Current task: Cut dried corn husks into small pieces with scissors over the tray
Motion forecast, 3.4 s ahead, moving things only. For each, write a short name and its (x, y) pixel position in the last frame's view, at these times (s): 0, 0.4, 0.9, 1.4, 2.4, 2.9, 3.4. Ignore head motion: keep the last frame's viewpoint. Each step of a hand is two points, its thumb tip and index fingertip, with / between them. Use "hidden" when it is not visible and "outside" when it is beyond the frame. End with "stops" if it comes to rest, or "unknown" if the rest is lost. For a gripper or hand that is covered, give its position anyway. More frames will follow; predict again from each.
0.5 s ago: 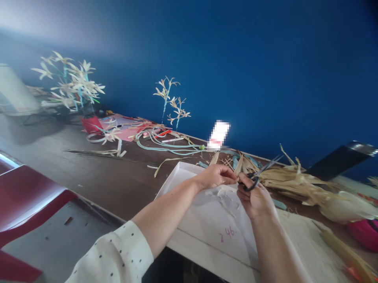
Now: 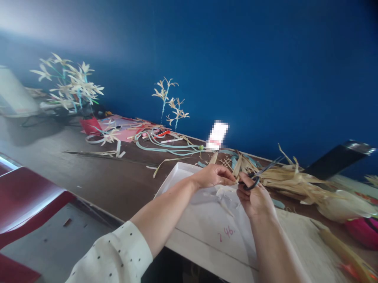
left hand: (236, 184)/(235, 181) (234, 179)/(237, 178) (237, 182)/(234, 181) (238, 180)/(234, 179) (236, 181)/(234, 179) (236, 182)/(234, 180) (234, 175)/(230, 173)

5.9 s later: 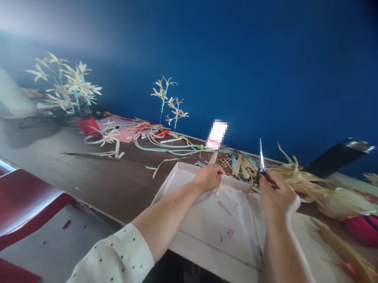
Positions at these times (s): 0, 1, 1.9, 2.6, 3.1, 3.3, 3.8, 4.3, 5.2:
small corn husk piece: (225, 175) hidden hidden hidden hidden hidden (229, 169) (227, 165) (225, 164)
left hand: (221, 176)/(224, 177) (220, 180)/(219, 182) (217, 185)/(217, 186) (225, 191)/(225, 192) (221, 208)/(223, 206) (224, 198)/(224, 197) (229, 172)/(227, 171) (226, 171)/(223, 168) (226, 169)/(224, 170)

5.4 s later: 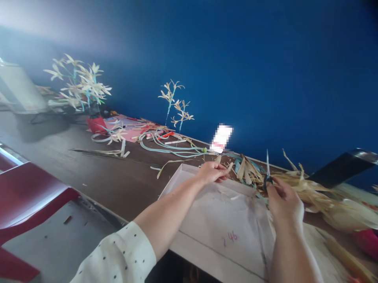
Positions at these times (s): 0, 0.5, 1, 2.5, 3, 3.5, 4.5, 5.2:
black-handled scissors: (268, 175) (265, 171) (240, 178) (242, 180) (243, 181) (248, 173) (230, 183) (231, 184)
small corn husk piece: (230, 167) (228, 163) (224, 158) (239, 169) (240, 172) (233, 169) (222, 158) (223, 159)
left hand: (230, 171)/(228, 172) (228, 165)/(225, 166) (226, 162)/(224, 162) (240, 173)/(237, 173) (240, 176)/(239, 174) (239, 173)/(233, 174) (223, 157)/(223, 161) (223, 156)/(222, 159)
right hand: (268, 183)/(272, 178) (259, 177)/(263, 171) (239, 180)/(236, 176) (241, 179)/(238, 178) (242, 181)/(241, 178) (237, 180)/(243, 173) (227, 184)/(225, 181) (225, 184)/(225, 182)

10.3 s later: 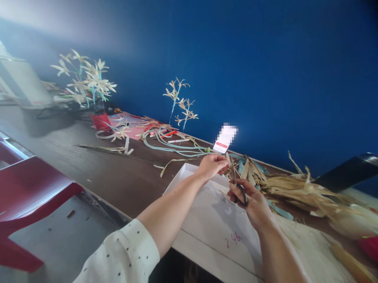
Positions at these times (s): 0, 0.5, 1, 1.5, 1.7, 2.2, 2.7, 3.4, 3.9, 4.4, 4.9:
black-handled scissors: (237, 185) (236, 184) (236, 184) (235, 185) (234, 185) (235, 185) (237, 185) (238, 184) (243, 183) (245, 185) (271, 190)
left hand: (229, 161)/(228, 162) (228, 161)/(228, 163) (229, 161)/(228, 163) (228, 161)/(228, 163) (229, 161)/(227, 163) (230, 161)/(228, 164) (231, 164)/(230, 166) (232, 165)/(230, 167) (231, 168)/(230, 167) (228, 168)/(227, 166) (227, 169)/(226, 169)
right hand: (231, 184)/(231, 183) (230, 184)/(231, 182) (230, 185)/(230, 183) (228, 187)/(229, 182) (227, 186)/(230, 183) (228, 186)/(229, 183) (229, 185)/(231, 182) (231, 185)/(232, 181) (234, 183)/(236, 179) (238, 184)/(241, 179) (258, 192)/(264, 187)

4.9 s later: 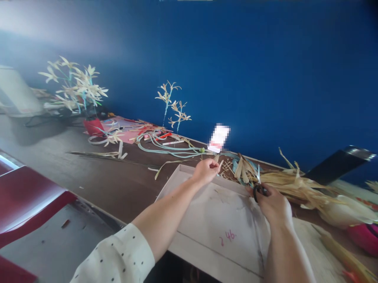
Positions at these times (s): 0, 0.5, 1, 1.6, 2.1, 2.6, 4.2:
black-handled scissors: (259, 186) (251, 188) (233, 192) (238, 184) (224, 168) stops
small corn husk piece: (220, 164) (226, 169) (227, 176) (225, 167) (217, 165) (218, 168) hidden
left hand: (220, 168)/(219, 168) (223, 173)/(223, 173) (229, 176)/(228, 175) (227, 168)/(226, 170) (213, 162)/(214, 162) (215, 169)/(217, 170) (214, 169)/(216, 170)
right hand: (250, 189)/(256, 184) (247, 190)/(253, 195) (228, 194)/(232, 194) (242, 181)/(241, 178) (268, 182)/(267, 181) (257, 191)/(252, 187) unknown

